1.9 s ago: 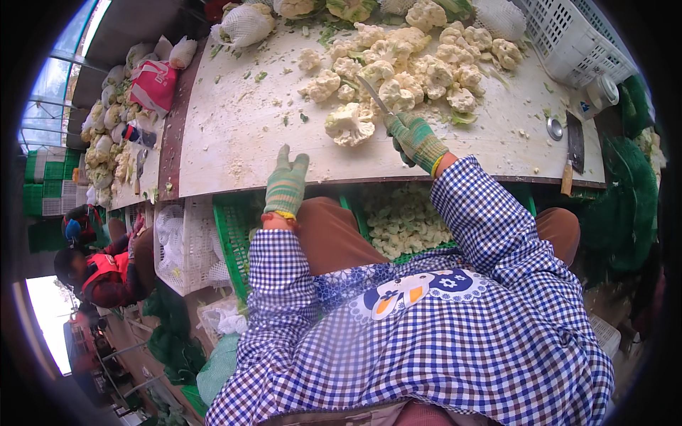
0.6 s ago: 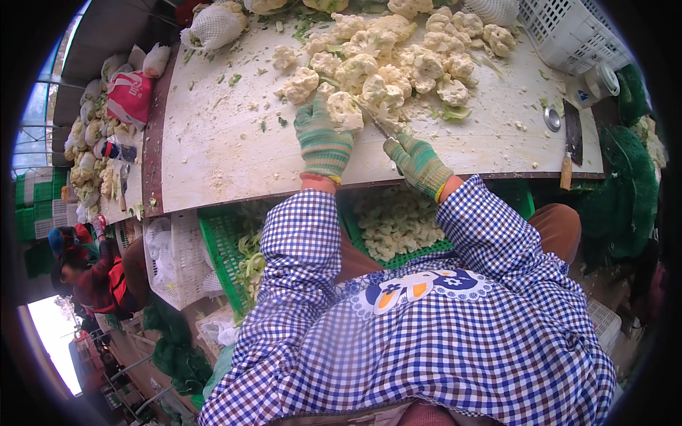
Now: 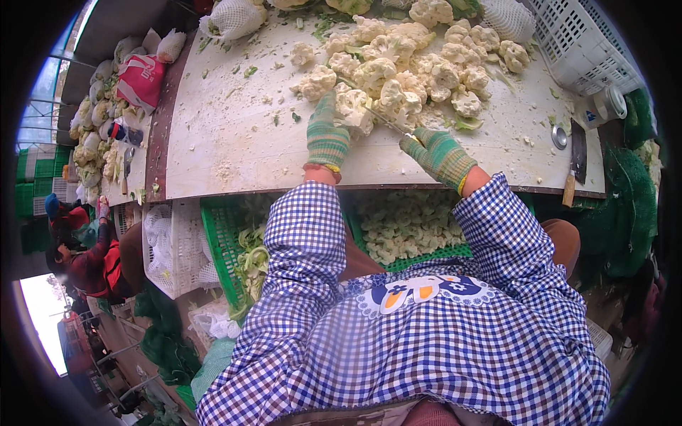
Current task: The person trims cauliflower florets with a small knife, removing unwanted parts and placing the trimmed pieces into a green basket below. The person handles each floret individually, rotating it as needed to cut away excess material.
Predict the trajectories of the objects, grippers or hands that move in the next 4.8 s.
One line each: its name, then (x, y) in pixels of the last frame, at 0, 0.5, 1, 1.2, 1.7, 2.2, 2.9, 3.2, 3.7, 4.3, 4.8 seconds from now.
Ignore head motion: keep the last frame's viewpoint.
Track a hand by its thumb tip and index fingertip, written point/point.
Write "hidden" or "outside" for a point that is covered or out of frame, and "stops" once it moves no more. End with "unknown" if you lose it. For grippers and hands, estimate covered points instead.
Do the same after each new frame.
small knife with yellow handle: (399, 128) (389, 124) (374, 126) (377, 131) (364, 125) (360, 121) (366, 105) (357, 138) (352, 135) (359, 126) (351, 139)
large cauliflower chunk with stem: (353, 112) (354, 112) (351, 118) (354, 117) (346, 108) (350, 108) (328, 114) (329, 112) (328, 114) (334, 113) (328, 114)
left hand: (345, 123)/(334, 90) (336, 110)/(336, 84) (336, 107)/(336, 91) (340, 110)/(341, 100) (340, 108)/(325, 106) (335, 117)/(332, 109) (323, 122)/(316, 120) (329, 123)/(321, 122) (329, 124)/(323, 124) (335, 135)/(326, 122) (318, 128)/(311, 118)
right hand: (403, 144)/(409, 139) (399, 140)/(411, 139) (382, 144)/(393, 144) (378, 144)/(385, 143) (363, 134)/(375, 139) (362, 118)/(373, 141) (367, 129)/(371, 123) (363, 159)/(368, 155) (354, 146)/(364, 147) (363, 128)/(382, 151) (360, 151)/(368, 156)

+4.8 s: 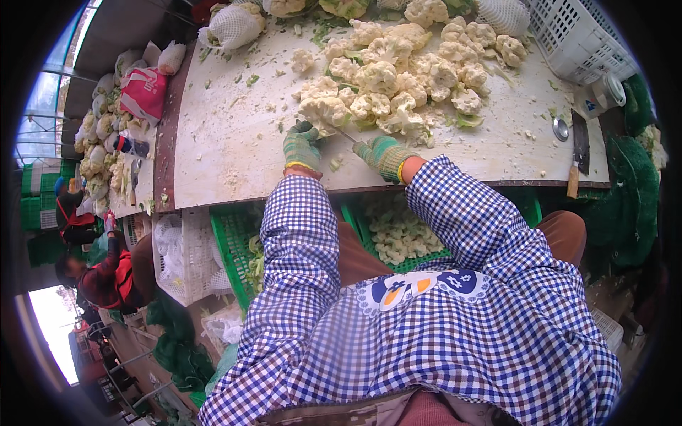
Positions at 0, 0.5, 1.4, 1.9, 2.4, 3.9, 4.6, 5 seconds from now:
small knife with yellow handle: (347, 137) (354, 141) (347, 130) (346, 132) (416, 124) (491, 156) (497, 156) (466, 122)
cauliflower floret: hidden hidden hidden (339, 118) (339, 118) (334, 118) (325, 121) (333, 117)
left hand: (315, 128)/(308, 119) (317, 130)/(316, 119) (326, 124)/(317, 117) (316, 129)/(310, 119) (275, 216)/(263, 202) (333, 127)/(322, 119) (322, 137)/(306, 124) (335, 126)/(321, 114)
right hand: (357, 148)/(365, 153) (362, 146)/(381, 158) (351, 144)/(363, 148) (345, 143)/(366, 156) (424, 132)/(427, 158) (492, 170)/(489, 187) (488, 180)/(491, 182) (459, 154)/(460, 148)

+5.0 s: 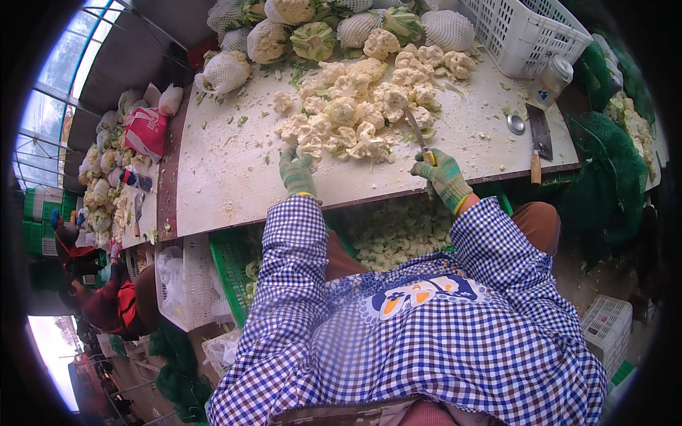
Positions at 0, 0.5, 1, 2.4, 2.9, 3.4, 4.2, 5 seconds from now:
small knife with yellow handle: (419, 136) (376, 107) (386, 101) (438, 180) (495, 195) (497, 205) (429, 247) (423, 239)
cauliflower floret: (309, 149) (350, 143) (324, 148) (428, 221) (452, 236) (455, 245) (394, 214) (406, 221)
left hand: (311, 157)/(300, 147) (341, 152)/(333, 138) (321, 153)/(300, 142) (427, 227)/(432, 207) (448, 245)/(436, 210) (460, 262)/(457, 216) (387, 218)/(395, 204) (401, 224)/(410, 216)
right hand: (415, 165)/(418, 160) (361, 128)/(365, 132) (375, 126)/(377, 132) (429, 217)/(440, 204) (466, 240)/(465, 215) (468, 251)/(468, 224) (428, 271)/(434, 259) (425, 259)/(437, 253)

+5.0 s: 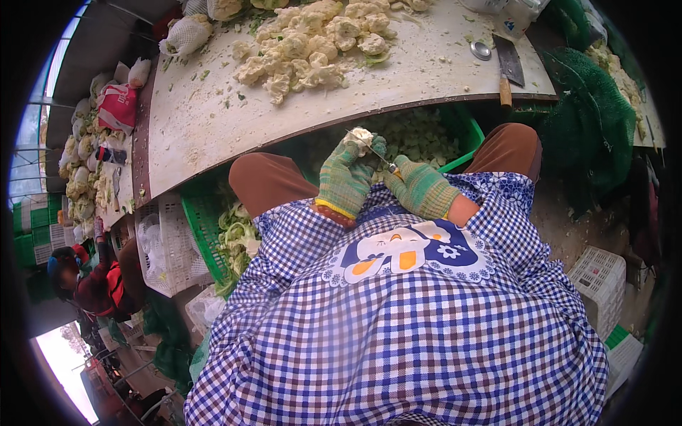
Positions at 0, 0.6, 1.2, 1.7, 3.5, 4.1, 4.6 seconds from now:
small knife with yellow handle: (382, 159) (374, 148) (392, 138) (350, 77) (392, 166) (400, 165) (392, 163)
bushy cauliflower floret: (277, 88) (277, 88) (276, 88) (274, 81) (359, 153) (366, 143) (360, 130)
left hand: (353, 141)/(363, 133) (351, 146)/(363, 134) (282, 95)/(263, 99) (274, 90)/(272, 89) (350, 159)/(363, 142) (359, 157)/(359, 126) (353, 148)/(348, 120)
right hand: (385, 179)/(400, 176) (386, 164)/(390, 177) (398, 159)/(401, 166) (345, 98)/(348, 98) (411, 182)/(414, 172) (404, 193)/(414, 183) (396, 189)/(407, 180)

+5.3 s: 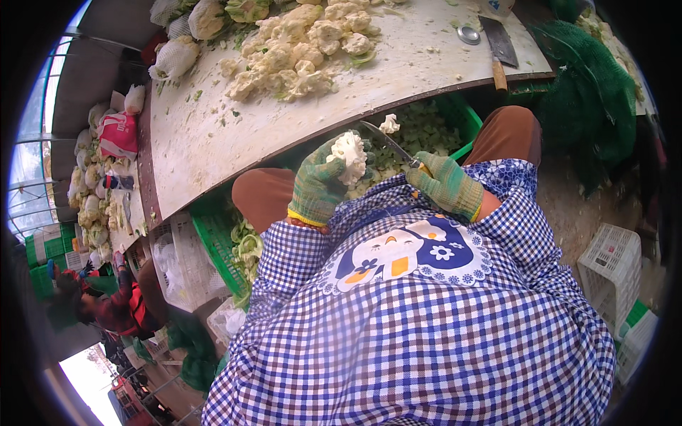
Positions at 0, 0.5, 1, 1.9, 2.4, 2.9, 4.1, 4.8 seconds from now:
small knife with yellow handle: (399, 148) (383, 169) (385, 165) (378, 161) (377, 158) (387, 134) (386, 108) (360, 99)
left hand: (339, 161)/(352, 136) (348, 169)/(359, 148) (355, 168)/(365, 143) (342, 157)/(341, 126) (340, 156)/(352, 133) (340, 153)/(348, 131) (350, 164)/(336, 127) (307, 108)/(298, 94)
right hand: (404, 178)/(412, 179) (404, 195)/(416, 184) (396, 190)/(404, 186) (386, 189)/(398, 186) (386, 176)/(392, 192) (387, 164)/(391, 170) (382, 147)/(385, 141) (361, 129)/(370, 120)

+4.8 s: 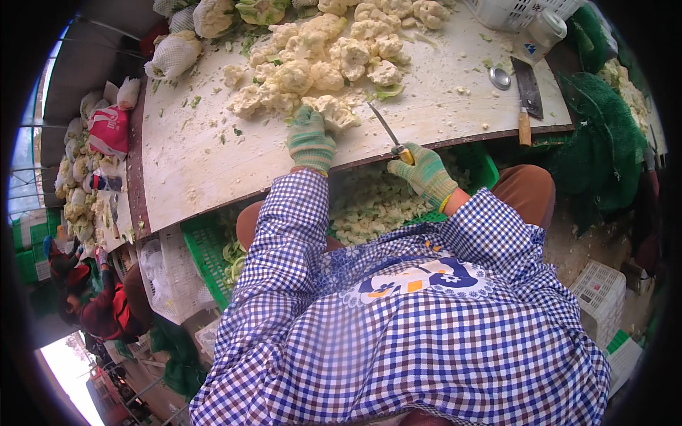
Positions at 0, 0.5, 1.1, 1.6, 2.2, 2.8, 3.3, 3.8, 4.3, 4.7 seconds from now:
small knife with yellow handle: (390, 132) (348, 94) (330, 95) (359, 67) (357, 68) (382, 183) (405, 197) (431, 164) (433, 181) (408, 201)
wide cauliflower floret cluster: (334, 111) (331, 102) (323, 102) (338, 102) (310, 107) (351, 172) (409, 223) (432, 216) (405, 213) (401, 215)
left hand: (327, 131)/(318, 114) (325, 122)/(324, 107) (322, 122)/(318, 105) (328, 102)/(324, 91) (306, 110)/(322, 98) (327, 162)/(356, 147) (382, 198)/(399, 181) (408, 206)/(408, 163) (369, 190)/(398, 166) (363, 187)/(398, 169)
right hand: (389, 166)/(397, 155) (351, 118)/(358, 101) (347, 109)/(347, 93) (352, 102)/(351, 90) (362, 87)/(369, 64) (388, 215)/(402, 197) (408, 225)/(416, 216) (420, 205)/(420, 193) (425, 223)/(435, 203) (413, 236)/(415, 213)

